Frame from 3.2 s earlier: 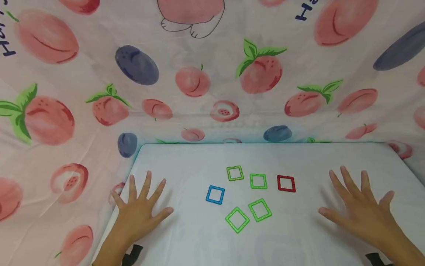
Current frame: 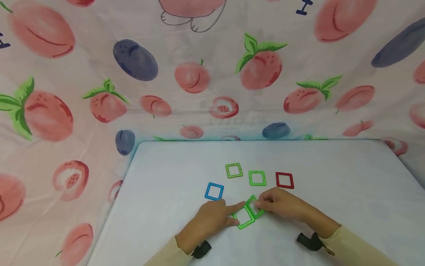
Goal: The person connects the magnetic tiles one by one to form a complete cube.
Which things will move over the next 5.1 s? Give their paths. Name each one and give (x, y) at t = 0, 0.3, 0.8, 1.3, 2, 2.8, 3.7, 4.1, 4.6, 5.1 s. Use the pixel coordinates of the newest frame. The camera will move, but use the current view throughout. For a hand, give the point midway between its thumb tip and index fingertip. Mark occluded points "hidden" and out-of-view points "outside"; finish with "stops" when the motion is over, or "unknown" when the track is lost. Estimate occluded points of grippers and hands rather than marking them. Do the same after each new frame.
green square magnetic tile: (243, 216) (243, 216) (245, 216) (245, 216) (246, 220) (250, 218) (251, 218) (253, 215) stops
red square magnetic tile: (285, 180) (285, 180) (285, 180) (285, 180) (285, 180) (285, 180) (284, 182) (284, 178) (282, 183) (273, 195)
left hand: (244, 213) (245, 213) (245, 213) (244, 211) (243, 203) (244, 206) (243, 208) (244, 205) stops
right hand: (257, 207) (254, 209) (254, 212) (254, 211) (252, 208) (255, 203) (283, 188) (286, 187) (284, 190) (272, 198)

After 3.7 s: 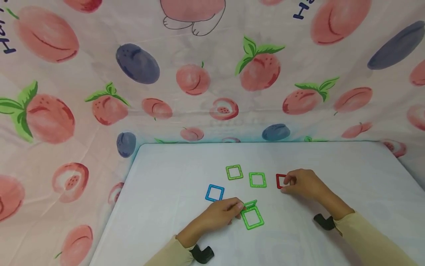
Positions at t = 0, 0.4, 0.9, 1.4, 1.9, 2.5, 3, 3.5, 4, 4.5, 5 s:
green square magnetic tile: (249, 205) (250, 202) (251, 200) (251, 200) (251, 201) (249, 201) (246, 203) (241, 211) stops
red square magnetic tile: (284, 182) (284, 178) (282, 182) (273, 194) (263, 202) (261, 202) (258, 198) (250, 200) stops
left hand: (244, 208) (245, 205) (247, 204) (247, 204) (246, 206) (246, 206) (246, 201) stops
right hand: (283, 188) (286, 187) (284, 190) (273, 198) (263, 202) (263, 200) (261, 198) (253, 199) (252, 198) (258, 182) (262, 192)

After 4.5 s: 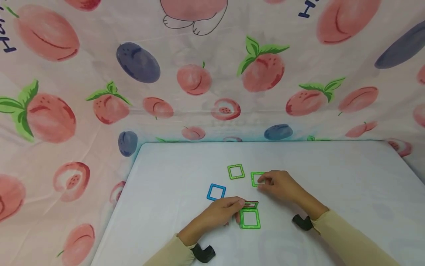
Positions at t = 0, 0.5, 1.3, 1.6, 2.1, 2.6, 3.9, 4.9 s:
green square magnetic tile: (260, 180) (264, 185) (267, 200) (266, 209) (261, 214) (260, 216) (259, 214) (262, 210)
right hand: (259, 184) (263, 194) (266, 202) (263, 209) (259, 212) (259, 211) (257, 211) (241, 187)

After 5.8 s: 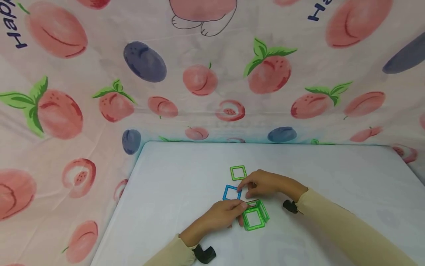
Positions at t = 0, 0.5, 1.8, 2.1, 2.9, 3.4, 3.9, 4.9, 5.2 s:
red square magnetic tile: (252, 204) (251, 205) (242, 207) stops
green square magnetic tile: (264, 211) (263, 211) (250, 200) stops
blue square magnetic tile: (232, 194) (257, 193) (276, 202) (272, 204) (263, 208) stops
right hand: (243, 194) (264, 196) (276, 205) (272, 205) (264, 209) (262, 200) (253, 197) (255, 197) (257, 195)

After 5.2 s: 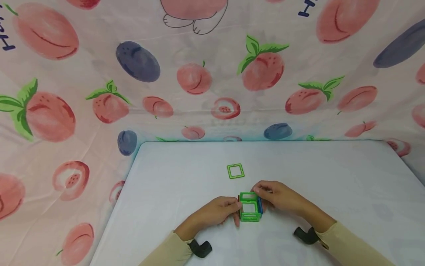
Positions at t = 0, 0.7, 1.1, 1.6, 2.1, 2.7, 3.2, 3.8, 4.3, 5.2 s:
lime green square magnetic tile: (236, 171) (236, 171) (236, 171) (236, 171) (236, 171) (241, 177) (256, 181) (252, 196) (250, 204) (250, 204)
left hand: (243, 208) (245, 197) (246, 198) (248, 203) (247, 204) stops
right hand: (254, 191) (259, 197) (257, 197) (257, 197) (246, 179) (245, 183) (258, 188) (257, 207) (255, 215) (250, 196)

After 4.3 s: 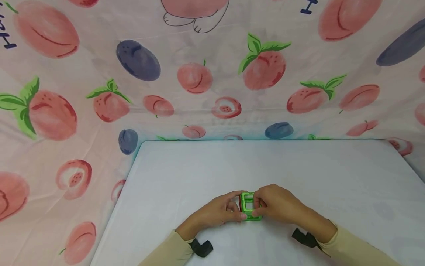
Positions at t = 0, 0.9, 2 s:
left hand: (248, 204) (247, 204) (245, 213)
right hand: (256, 213) (251, 194) (257, 212)

